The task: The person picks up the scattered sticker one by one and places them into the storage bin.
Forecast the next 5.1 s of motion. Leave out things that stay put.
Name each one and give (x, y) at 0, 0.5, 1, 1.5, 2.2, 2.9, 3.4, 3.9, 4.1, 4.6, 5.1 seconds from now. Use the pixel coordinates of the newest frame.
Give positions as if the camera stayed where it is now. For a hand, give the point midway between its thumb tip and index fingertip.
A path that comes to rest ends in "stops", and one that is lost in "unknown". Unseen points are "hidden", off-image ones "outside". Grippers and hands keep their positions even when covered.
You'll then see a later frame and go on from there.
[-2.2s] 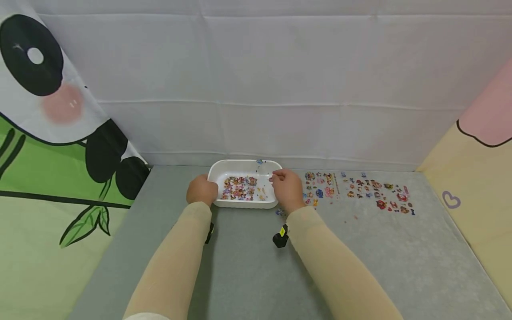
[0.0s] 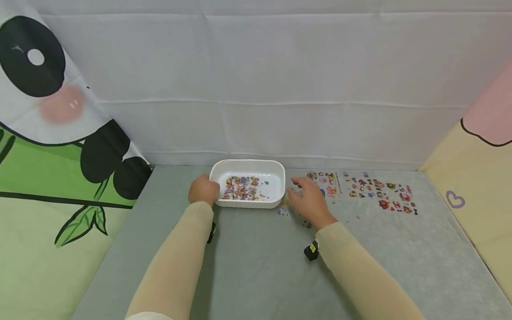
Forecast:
right hand: (282, 183) (314, 183) (335, 187) (363, 187) (393, 191) (387, 190) (394, 193) (395, 198) (393, 201) (393, 195) (388, 200)

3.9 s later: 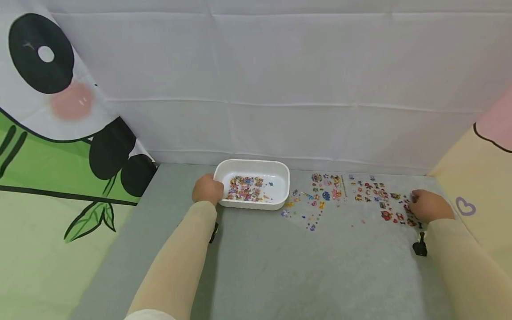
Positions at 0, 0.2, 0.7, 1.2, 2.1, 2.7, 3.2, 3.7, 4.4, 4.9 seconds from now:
clear sticker sheet with large red cartoon stickers: (399, 209) (399, 209) (398, 208) (397, 214) (383, 226) (367, 212) (360, 210) (349, 207) (327, 201) (303, 195)
right hand: (403, 203) (400, 206) (401, 200) (395, 205) (380, 212) (370, 201) (364, 200) (354, 200) (334, 195) (311, 192)

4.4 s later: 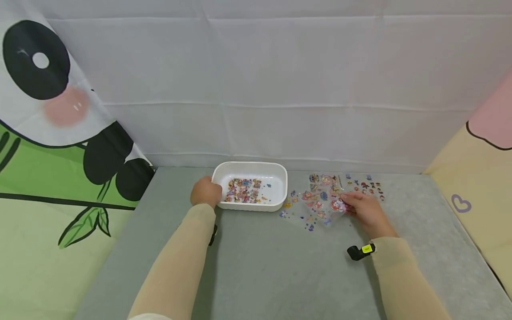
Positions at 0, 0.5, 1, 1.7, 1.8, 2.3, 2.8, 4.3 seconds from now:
clear sticker sheet with large red cartoon stickers: (325, 201) (301, 195) (287, 190) (268, 180) (266, 180) (262, 177) (258, 183) (253, 190)
right hand: (332, 195) (309, 193) (295, 191) (277, 177) (276, 176) (269, 172) (264, 177) (274, 178)

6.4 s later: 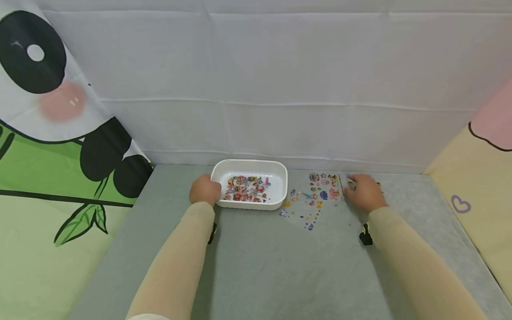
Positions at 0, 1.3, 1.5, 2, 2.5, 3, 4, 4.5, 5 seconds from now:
right hand: (339, 183) (327, 180) (328, 180) (329, 181) (330, 180) (332, 184) (329, 175) (325, 173) (324, 168)

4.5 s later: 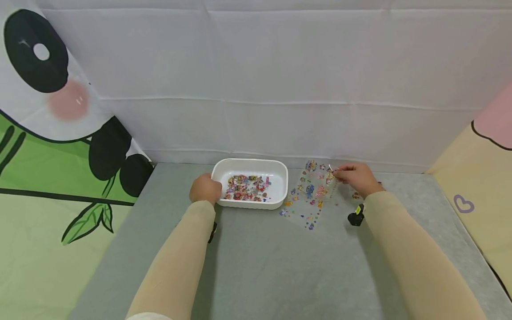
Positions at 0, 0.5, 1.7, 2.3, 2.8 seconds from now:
clear sticker sheet with blue and pink cartoon stickers: (317, 181) (316, 180) (309, 176) (288, 179) (275, 179)
right hand: (326, 173) (324, 167) (319, 167) (299, 171) (288, 170)

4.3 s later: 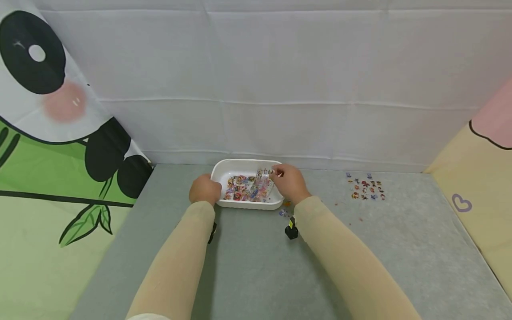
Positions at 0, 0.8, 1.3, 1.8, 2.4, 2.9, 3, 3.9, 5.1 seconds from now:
clear sticker sheet with small colorful stickers: (286, 210) (286, 210) (286, 210) (286, 210) (286, 210) (286, 210) (286, 210) (286, 210) (299, 205)
right hand: (264, 172) (271, 173) (281, 179) (302, 187) (312, 198) (311, 200) (310, 201) (310, 201) (307, 207)

